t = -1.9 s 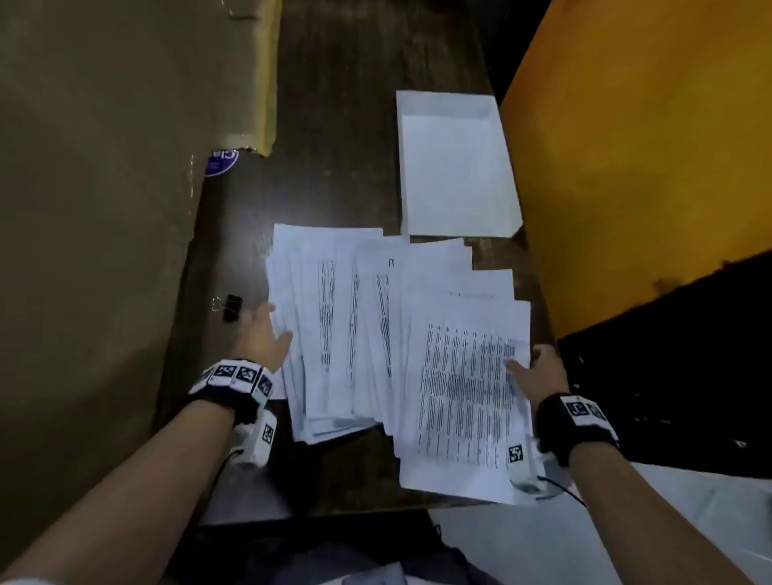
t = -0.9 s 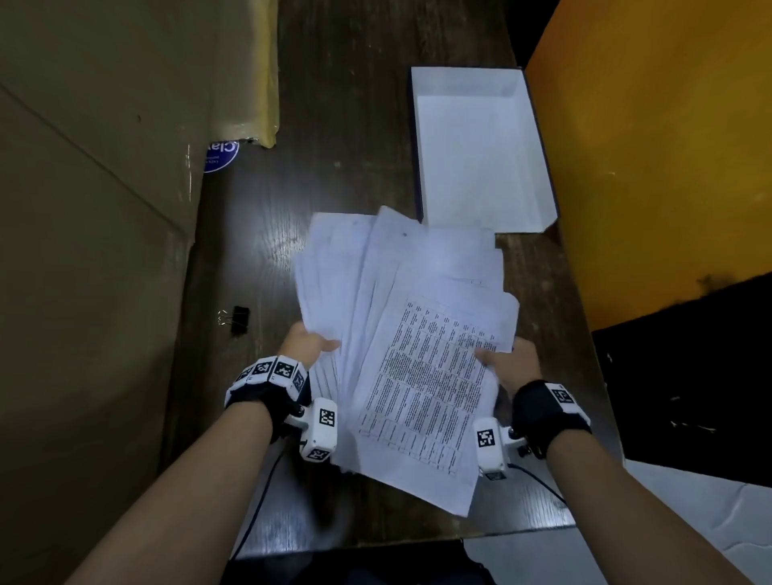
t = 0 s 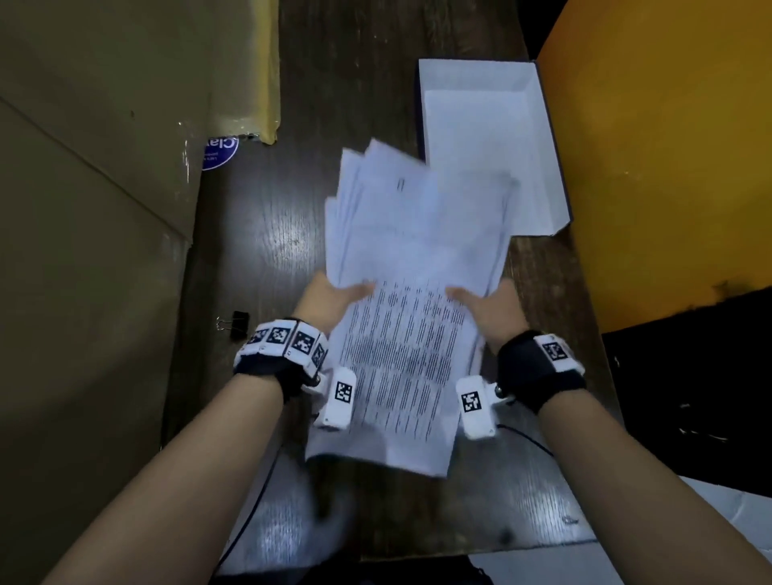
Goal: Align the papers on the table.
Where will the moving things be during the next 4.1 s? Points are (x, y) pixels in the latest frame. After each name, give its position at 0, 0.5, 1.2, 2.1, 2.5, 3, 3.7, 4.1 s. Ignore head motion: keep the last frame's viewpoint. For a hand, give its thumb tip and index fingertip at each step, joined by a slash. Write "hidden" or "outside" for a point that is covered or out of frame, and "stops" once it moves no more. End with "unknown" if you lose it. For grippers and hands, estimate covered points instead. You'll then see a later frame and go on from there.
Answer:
stack of printed white papers: (408, 314) (428, 207) (454, 186) (434, 221) (420, 223) (419, 268) (431, 264) (435, 271)
left hand: (378, 284)/(362, 280) (391, 202)/(369, 178) (407, 156)/(402, 88) (400, 215)/(379, 152) (378, 180)/(370, 190) (329, 205)/(305, 165) (379, 303)/(360, 254) (377, 297)/(380, 273)
right hand: (445, 285)/(464, 284) (459, 225)/(466, 204) (482, 197)/(489, 172) (476, 212)/(491, 186) (525, 182)/(540, 98) (509, 248)/(501, 218) (485, 311)/(493, 287) (505, 296)/(506, 268)

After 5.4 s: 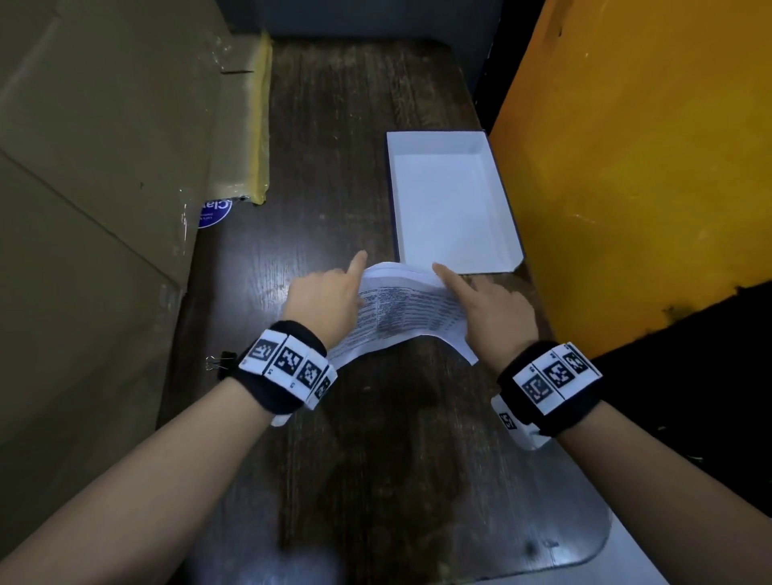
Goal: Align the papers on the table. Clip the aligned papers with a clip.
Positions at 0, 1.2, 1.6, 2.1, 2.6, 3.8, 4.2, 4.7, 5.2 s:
stack of printed white papers: (398, 309) (391, 339) (400, 300) (398, 293) (398, 293) (350, 403) (331, 441) (302, 455) (312, 442)
black binder clip: (227, 363) (227, 363) (227, 363) (227, 363) (227, 363) (227, 363) (227, 363) (213, 375) (247, 315)
left hand: (362, 293)/(358, 257) (349, 280)/(345, 263) (352, 291)/(344, 234) (355, 273)/(374, 260) (363, 275)/(355, 236) (290, 358)/(290, 352) (263, 403)/(262, 429) (236, 413)/(239, 452) (260, 401)/(253, 422)
right hand: (468, 310)/(439, 259) (442, 317)/(430, 314) (422, 311)/(420, 304) (439, 267)/(437, 243) (440, 281)/(444, 254) (360, 346)/(359, 331) (225, 327)/(221, 317) (217, 356)/(215, 359) (255, 311)/(256, 312)

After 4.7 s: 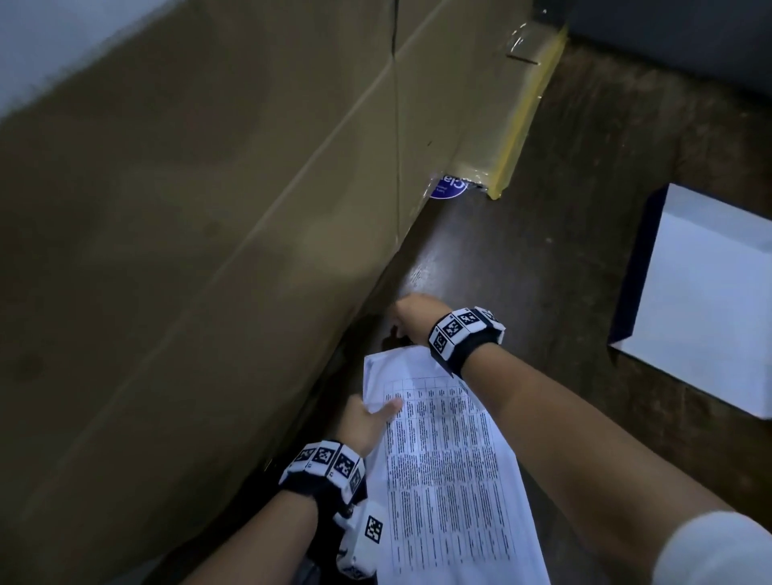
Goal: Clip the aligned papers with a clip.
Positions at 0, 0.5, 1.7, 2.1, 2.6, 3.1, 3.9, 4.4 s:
stack of printed white papers: (446, 470) (467, 468) (589, 470) (597, 474) (599, 483) (611, 481) (617, 468) (622, 469)
black binder clip: (392, 340) (455, 306) (632, 343) (629, 348) (623, 351) (616, 340) (607, 314) (629, 323)
left hand: (410, 394)/(384, 423) (432, 394)/(420, 411) (586, 388)/(568, 388) (597, 386)/(586, 394) (598, 393)/(590, 391) (602, 391)/(602, 387) (612, 372)/(585, 383) (619, 379)/(590, 385)
right hand: (410, 328)/(404, 329) (467, 307)/(472, 311) (648, 346)/(641, 339) (647, 348)/(640, 341) (642, 351)/(630, 333) (629, 342)/(628, 313) (610, 369)/(606, 359) (610, 338)/(610, 307)

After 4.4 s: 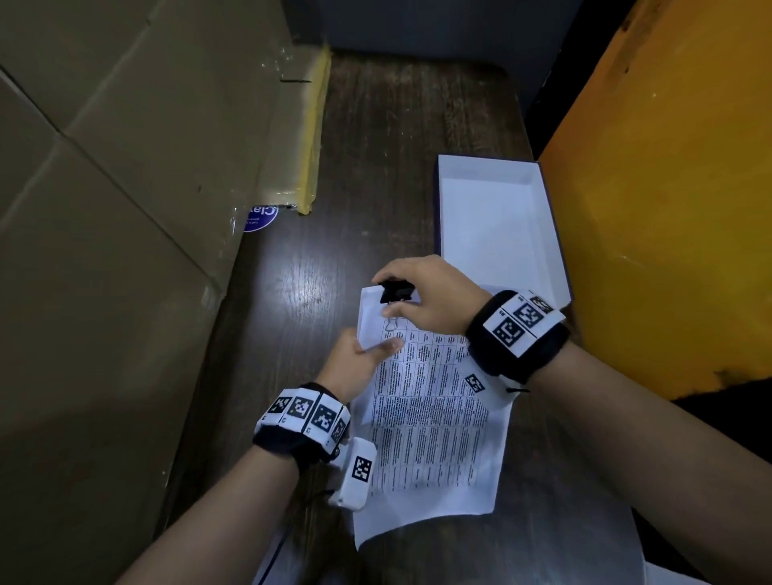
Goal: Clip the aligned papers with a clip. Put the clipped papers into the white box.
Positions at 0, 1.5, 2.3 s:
stack of printed white papers: (429, 410) (499, 263) (494, 233)
black binder clip: (396, 291) (486, 154) (472, 170)
left hand: (406, 339)/(388, 353) (439, 309)/(444, 292) (461, 276)/(459, 265)
right hand: (381, 309)/(375, 284) (530, 332)/(531, 317) (527, 284)/(531, 250)

